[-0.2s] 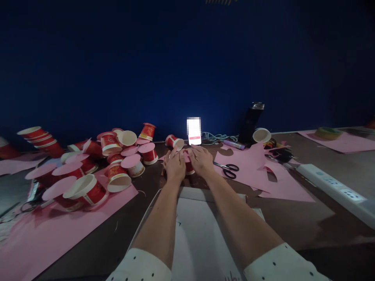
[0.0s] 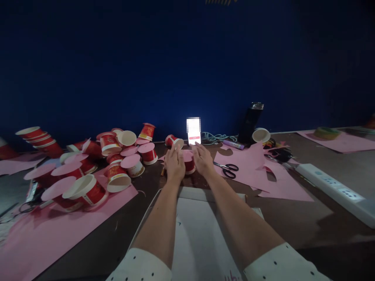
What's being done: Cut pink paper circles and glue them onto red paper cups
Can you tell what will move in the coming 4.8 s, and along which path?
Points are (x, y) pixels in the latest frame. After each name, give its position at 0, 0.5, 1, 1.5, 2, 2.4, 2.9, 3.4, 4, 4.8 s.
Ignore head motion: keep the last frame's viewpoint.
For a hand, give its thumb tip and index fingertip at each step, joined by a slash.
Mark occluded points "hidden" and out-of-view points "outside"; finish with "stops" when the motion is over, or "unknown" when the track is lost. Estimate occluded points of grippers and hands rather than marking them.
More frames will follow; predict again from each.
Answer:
red paper cup: (189, 166) (189, 166) (189, 166) (189, 166) (189, 166) (189, 166) (189, 166) (187, 164) (188, 155) (187, 155)
pink paper circle: (187, 155) (188, 155) (187, 155) (187, 155) (187, 155) (186, 155) (185, 154) (187, 154) (190, 150) (184, 145)
left hand: (179, 152)/(179, 145) (182, 154)/(182, 148) (179, 153)/(178, 145) (178, 152)/(177, 145) (180, 153)/(179, 146) (181, 153)/(182, 151) (177, 149)/(173, 145) (190, 169)/(183, 159) (186, 158)/(181, 143) (186, 160)/(181, 152)
right hand: (195, 146)/(191, 144) (191, 152)/(188, 147) (196, 149)/(195, 141) (196, 150)/(197, 141) (190, 154)/(190, 145) (187, 153)/(184, 151) (193, 149)/(190, 144) (212, 144)/(207, 151) (214, 140)/(202, 140) (189, 157)/(188, 147)

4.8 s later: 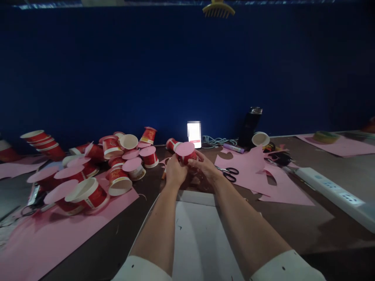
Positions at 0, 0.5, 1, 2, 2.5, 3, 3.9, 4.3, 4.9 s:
red paper cup: (188, 158) (194, 160) (191, 164) (194, 169) stops
pink paper circle: (185, 148) (192, 150) (187, 153) (176, 149) (191, 154) (190, 155) (190, 153) (190, 154) (193, 155)
left hand: (187, 163)/(181, 155) (185, 159)/(185, 148) (183, 157)/(184, 155) (170, 150)/(167, 151) (184, 153)/(182, 153) (191, 156)/(185, 148) (190, 155)/(185, 145) (189, 154)/(185, 148) (188, 154)/(186, 152)
right hand: (190, 160)/(189, 150) (190, 159)/(193, 156) (187, 164)/(190, 160) (187, 165)/(191, 152) (193, 156)/(193, 144) (194, 154)/(194, 142) stops

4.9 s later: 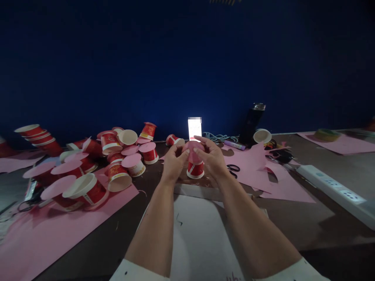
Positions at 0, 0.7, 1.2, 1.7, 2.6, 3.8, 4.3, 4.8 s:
left hand: (189, 150)/(187, 148) (182, 149)/(180, 145) (186, 147)/(182, 153) unknown
right hand: (195, 149)/(194, 137) (199, 147)/(198, 137) (202, 151)/(196, 146) (204, 147)/(202, 148) (204, 157)/(203, 154) (201, 156)/(201, 157) (202, 153)/(202, 156) (199, 150)/(195, 150)

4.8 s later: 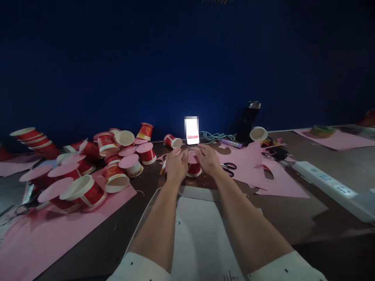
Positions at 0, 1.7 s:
right hand: (195, 149)/(192, 149) (194, 158)/(197, 151)

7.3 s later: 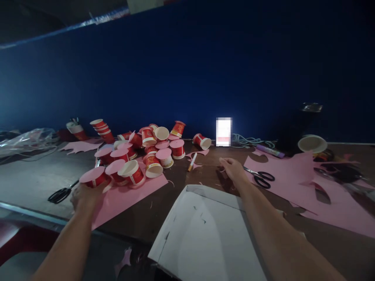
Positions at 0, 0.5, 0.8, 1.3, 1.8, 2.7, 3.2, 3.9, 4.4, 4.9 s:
black-handled scissors: (259, 176) (259, 176) (259, 176) (259, 176) (259, 176) (259, 176) (257, 170) (230, 151) stops
pink paper sheet with cutouts: (284, 179) (284, 179) (284, 179) (284, 179) (284, 179) (284, 179) (284, 179) (272, 170) (249, 177) (250, 173)
right hand: (220, 159)/(219, 162) (221, 159)/(219, 162) (220, 160)/(218, 161) (219, 162)/(218, 162) (222, 163)/(219, 161) (259, 158)/(255, 156) (262, 174)/(266, 174) (261, 171)/(264, 165) (242, 187)/(240, 183) (241, 180)/(236, 179)

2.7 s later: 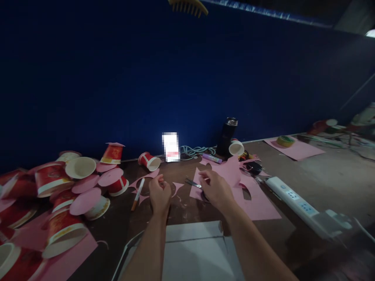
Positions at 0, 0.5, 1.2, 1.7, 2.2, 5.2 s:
black-handled scissors: (198, 187) (203, 186) (179, 169) stops
pink paper sheet with cutouts: (219, 178) (219, 178) (215, 179) (198, 194) (199, 190) (198, 194)
left hand: (164, 183)/(162, 175) (167, 184)/(168, 179) (167, 185)/(170, 181) (160, 184)/(164, 178) (166, 186)/(169, 181) (170, 184)/(175, 181)
right hand: (202, 179)/(198, 176) (207, 190)/(211, 188) (206, 187)/(209, 178) (190, 217)/(190, 208) (190, 208)/(185, 205) unknown

